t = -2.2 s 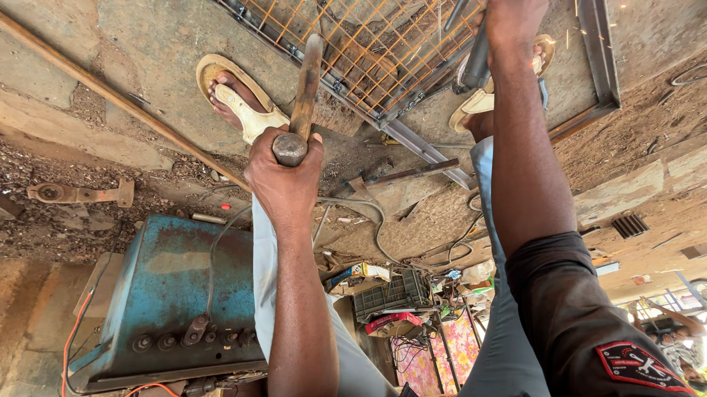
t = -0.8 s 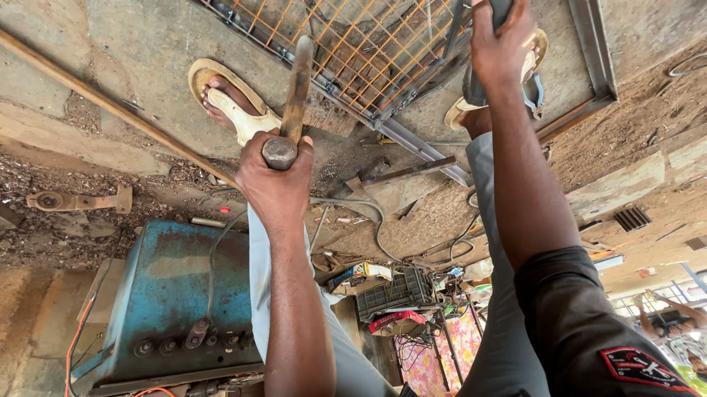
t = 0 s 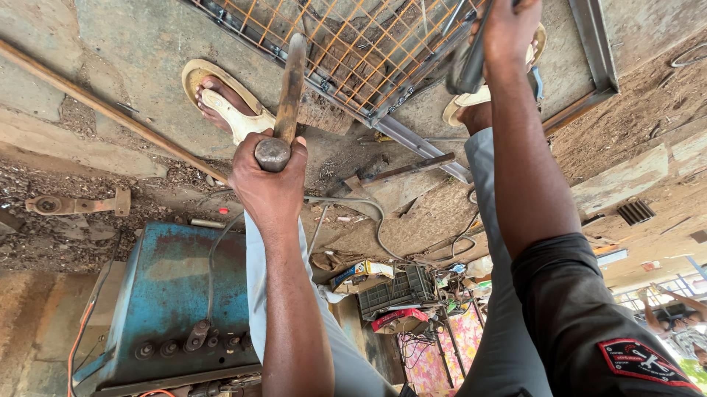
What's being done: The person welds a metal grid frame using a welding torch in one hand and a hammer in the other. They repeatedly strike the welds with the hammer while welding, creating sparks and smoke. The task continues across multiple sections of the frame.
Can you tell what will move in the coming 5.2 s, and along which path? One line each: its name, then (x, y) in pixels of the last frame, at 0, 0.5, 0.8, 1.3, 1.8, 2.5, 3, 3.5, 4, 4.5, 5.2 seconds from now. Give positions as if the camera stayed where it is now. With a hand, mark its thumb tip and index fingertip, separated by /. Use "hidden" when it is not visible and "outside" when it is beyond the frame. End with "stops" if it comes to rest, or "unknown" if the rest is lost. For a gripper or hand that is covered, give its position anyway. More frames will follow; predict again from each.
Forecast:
welding torch (electrode holder): (484, 39) (496, 17) (501, 18) (500, 28) (516, 41) (497, 42) (493, 44) (492, 46) (488, 48) stops
right hand: outside (483, 30)/(508, 4) (487, 14)/outside outside/(499, 1) (524, 2)/(527, 3) outside/(504, 6) outside/(502, 7) outside/(498, 7) outside/(499, 5) outside/(497, 1) outside

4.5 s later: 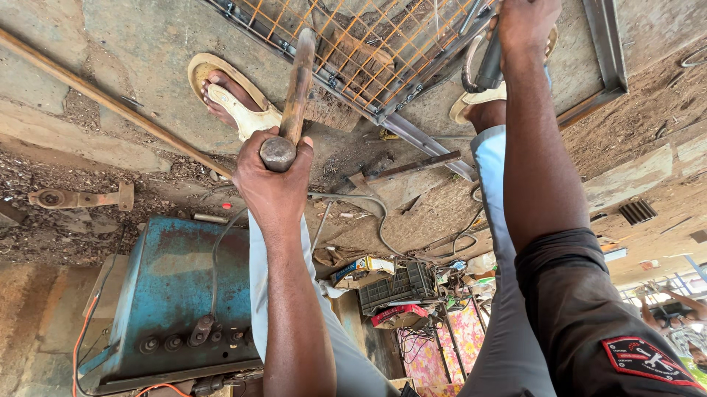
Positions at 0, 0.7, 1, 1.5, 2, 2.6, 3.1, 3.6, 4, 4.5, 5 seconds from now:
hammer with wooden handle: (294, 108) (294, 107) (293, 105) (290, 104) (294, 105) (289, 115) (288, 129) stops
welding torch (electrode holder): (496, 44) (496, 41) (501, 24) (435, 33) (412, 53) (424, 138) (416, 145) (411, 147) (412, 147) stops
left hand: (307, 141)/(282, 137) (308, 141)/(283, 138) (306, 139)/(281, 136) (307, 145)/(282, 146) (310, 142)/(283, 146) (302, 141)/(278, 149) (306, 147)/(281, 155) stops
right hand: outside outside (487, 30)/(499, 16) (423, 52)/(440, 39) (404, 78)/(425, 53) (421, 160)/(437, 142) (416, 165)/(432, 147) (409, 165)/(427, 149) (413, 164)/(427, 144) (415, 160)/(427, 139) (414, 158)/(428, 129)

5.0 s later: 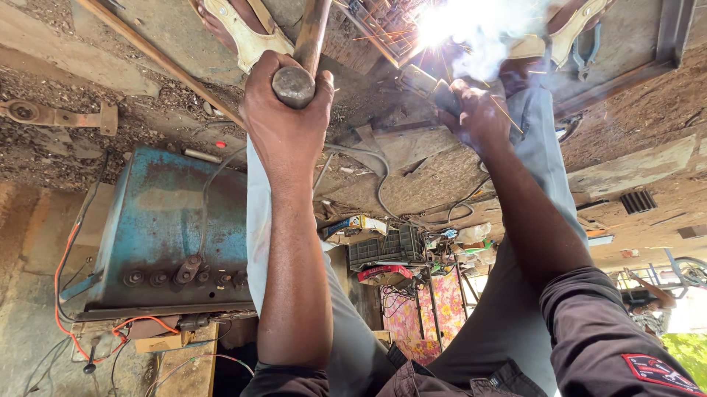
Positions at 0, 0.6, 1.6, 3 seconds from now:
hammer with wooden handle: (309, 44) (314, 39) (310, 33) (314, 23)
welding torch (electrode holder): (439, 94) (444, 85) (560, 15) (525, 38)
left hand: (327, 74)/(298, 80) (326, 75)/(298, 78) (309, 79)/(288, 79) (309, 76)/(285, 80)
right hand: (436, 111)/(456, 80) (440, 104)/(460, 85) (539, 22)/outside outside/(545, 5)

